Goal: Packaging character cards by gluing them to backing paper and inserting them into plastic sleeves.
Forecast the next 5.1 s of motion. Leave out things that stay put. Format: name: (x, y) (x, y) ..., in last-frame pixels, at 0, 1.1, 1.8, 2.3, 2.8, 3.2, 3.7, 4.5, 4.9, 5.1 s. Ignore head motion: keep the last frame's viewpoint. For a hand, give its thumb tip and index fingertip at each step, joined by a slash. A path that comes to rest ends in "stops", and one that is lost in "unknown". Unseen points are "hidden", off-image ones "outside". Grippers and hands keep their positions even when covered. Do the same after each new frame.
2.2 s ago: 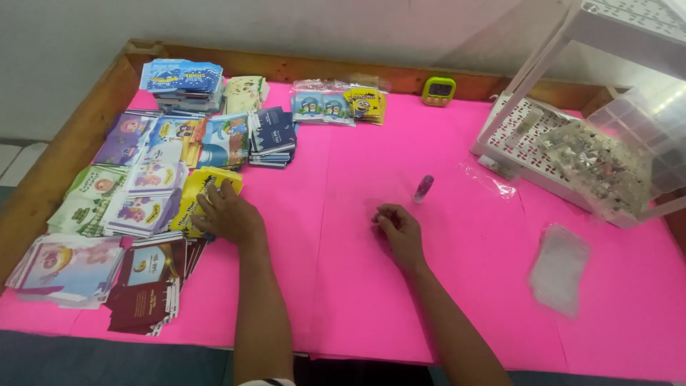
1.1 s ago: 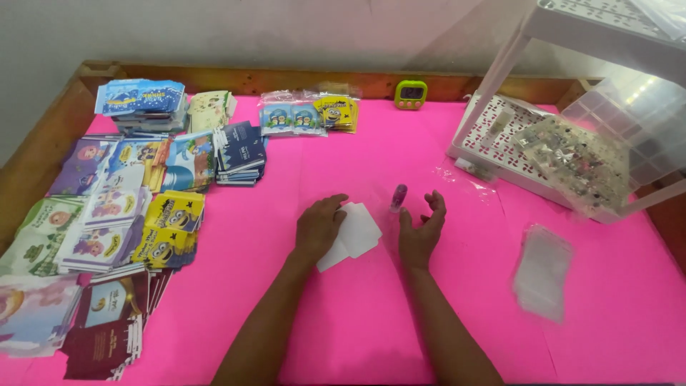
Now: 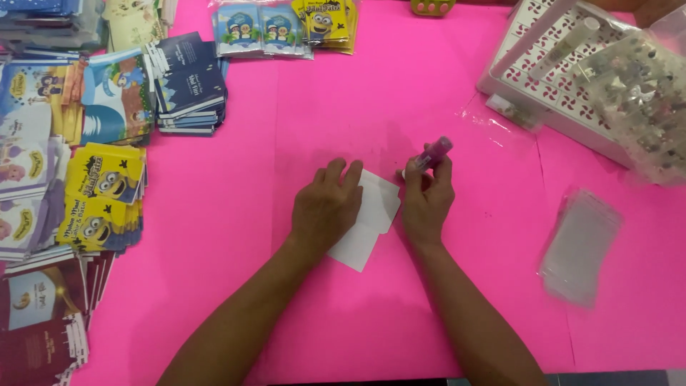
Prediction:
yellow Minion card with white back: (361, 217) (356, 223) (348, 221) (349, 216) (342, 214) (343, 211) (343, 207) (342, 233) stops
purple glue stick: (428, 159) (420, 161) (437, 161) (428, 158) (412, 163) (414, 168) (396, 168) (376, 190) (363, 190) (360, 190)
left hand: (354, 184)/(354, 164) (361, 186)/(358, 190) (376, 220)/(393, 211) (342, 192)/(351, 185) (364, 204)/(363, 206) (369, 214)/(381, 202) (326, 182)/(334, 178) (323, 187)/(327, 144) (325, 189)/(331, 146) (326, 189)/(334, 149)
right hand: (408, 163)/(421, 150) (402, 171)/(415, 150) (422, 165)/(444, 141) (414, 169)/(446, 143) (412, 172)/(421, 158) (414, 174)/(447, 154) (397, 178)/(426, 151) (374, 196)/(396, 173) (367, 199)/(375, 175) (363, 197)/(367, 174)

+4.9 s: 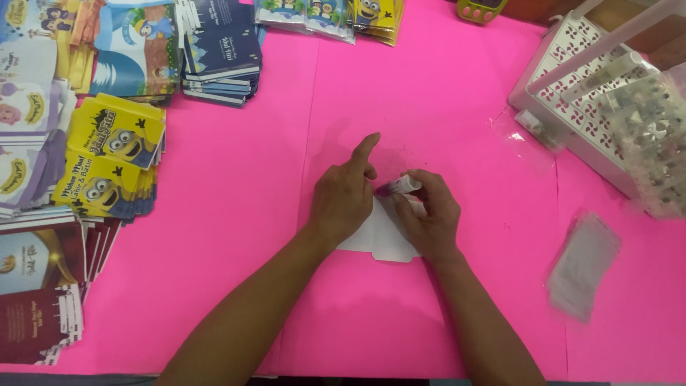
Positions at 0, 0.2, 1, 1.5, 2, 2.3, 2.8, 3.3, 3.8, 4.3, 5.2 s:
purple glue stick: (398, 187) (396, 186) (418, 187) (428, 189) (445, 183) (431, 179) (428, 187) (431, 203) (434, 221) (433, 228) (442, 241)
left hand: (360, 180)/(376, 137) (361, 181)/(378, 140) (364, 181)/(383, 149) (376, 186)/(387, 157) (385, 198)/(387, 164) (381, 193)/(383, 161) (382, 191)/(383, 161) (383, 189)/(382, 170) (382, 191)/(382, 172) (381, 190)/(381, 173) (377, 194)/(375, 182)
right hand: (400, 195)/(415, 173) (398, 193)/(409, 171) (421, 190)/(426, 171) (427, 194)/(436, 173) (442, 190)/(464, 171) (428, 184)/(444, 168) (426, 190)/(437, 170) (428, 209)/(442, 186) (431, 228)/(444, 205) (429, 236)/(443, 216) (449, 261)/(451, 244)

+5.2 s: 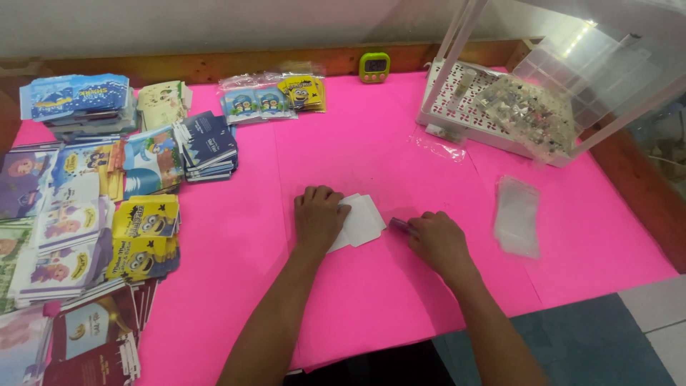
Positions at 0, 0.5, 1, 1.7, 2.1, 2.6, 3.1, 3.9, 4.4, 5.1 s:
yellow Minion card with white back: (347, 224) (345, 221) (346, 221) (351, 219) (348, 218) (345, 217) (339, 219) (342, 226) (334, 229) (323, 233)
purple glue stick: (405, 227) (403, 178) (398, 177) stops
left hand: (343, 206)/(339, 199) (341, 203)/(335, 196) (342, 203)/(334, 196) (343, 204)/(344, 205) (346, 201)/(355, 197) (344, 201)/(358, 197) (346, 219)/(360, 203) (346, 230)/(361, 215) (322, 231)/(316, 212) (322, 227)/(311, 209)
right hand: (414, 239)/(412, 227) (396, 184)/(404, 173) (402, 178)/(415, 168) (366, 222)/(374, 204) (370, 221)/(372, 205) (376, 216)/(371, 215) (373, 232)/(371, 224) (388, 253)/(382, 242) (373, 266)/(381, 234) (345, 228)/(337, 205)

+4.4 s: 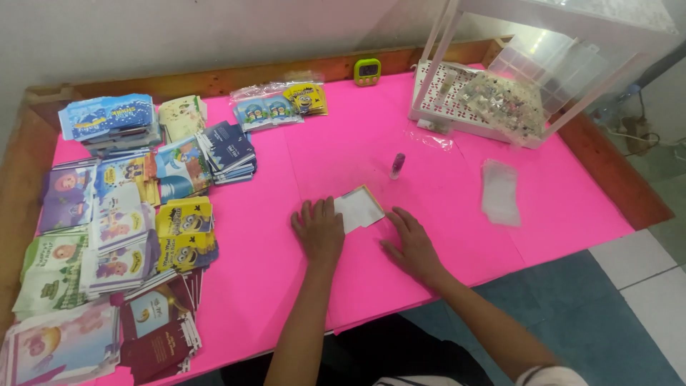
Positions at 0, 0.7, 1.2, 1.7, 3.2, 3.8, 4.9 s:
left hand: (336, 216)/(330, 200) (335, 213)/(324, 198) (332, 213)/(323, 202) (324, 209)/(330, 200) (332, 220)/(317, 217) (319, 221)/(311, 218) (327, 218)/(318, 217)
right hand: (383, 240)/(387, 214) (354, 213)/(346, 193) (374, 205)/(357, 191) (370, 195)/(360, 187) (368, 213)/(362, 207) (368, 224)/(358, 205) (364, 232)/(355, 212)

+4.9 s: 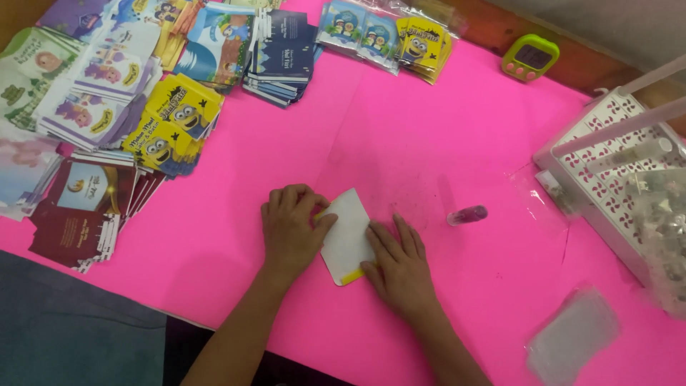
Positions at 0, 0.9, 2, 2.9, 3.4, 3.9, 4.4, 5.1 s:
yellow Minion card with white back: (345, 237) (356, 248) (360, 261) (370, 232) (377, 223) (376, 227) (377, 225) (370, 214)
clear plastic sleeve: (539, 206) (539, 206) (539, 206) (539, 206) (539, 206) (541, 207) (527, 228) (406, 207)
left hand: (332, 216)/(322, 207) (357, 274)/(369, 245) (353, 258)/(354, 241) (356, 234)/(346, 178) (365, 221)/(364, 171) (364, 227)/(362, 171) (364, 225)/(368, 173) (362, 190)/(372, 193)
right hand: (363, 262)/(370, 231) (375, 259)/(391, 235) (370, 264)/(397, 214) (421, 246)/(404, 242) (578, 295)/(638, 319) (517, 230)/(550, 221) (540, 245)/(541, 246) (403, 235)/(407, 234)

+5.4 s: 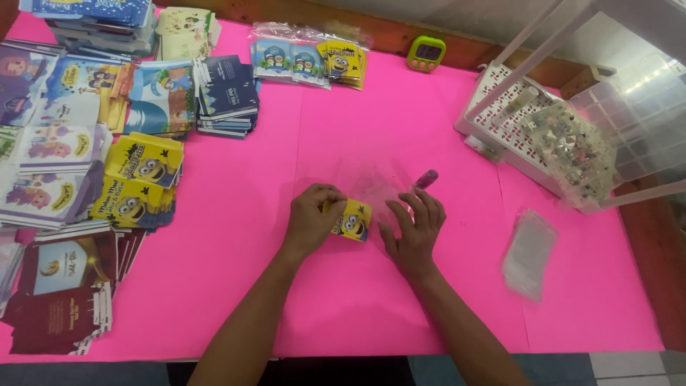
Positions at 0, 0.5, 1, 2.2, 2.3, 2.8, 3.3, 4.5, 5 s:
yellow Minion card with white back: (347, 218) (346, 231) (340, 231) (340, 202) (336, 198) (337, 200) (345, 215) (346, 202) (351, 205)
clear plastic sleeve: (375, 195) (375, 219) (376, 245) (378, 240) (375, 242) (374, 243) (371, 236) (368, 229) (364, 227)
left hand: (344, 203)/(346, 200) (343, 219)/(345, 217) (338, 220)/(339, 214) (333, 194)/(326, 171) (328, 190)/(320, 168) (328, 191)/(322, 169) (339, 209)/(337, 176) (331, 200)/(321, 163) (330, 202)/(332, 183)
right hand: (381, 222)/(389, 201) (372, 210)/(370, 195) (370, 220)/(367, 207) (360, 225)/(362, 216) (362, 227)/(363, 217) (363, 230)/(363, 218) (356, 226)/(359, 213) (369, 207)/(368, 202) (372, 210)/(373, 199)

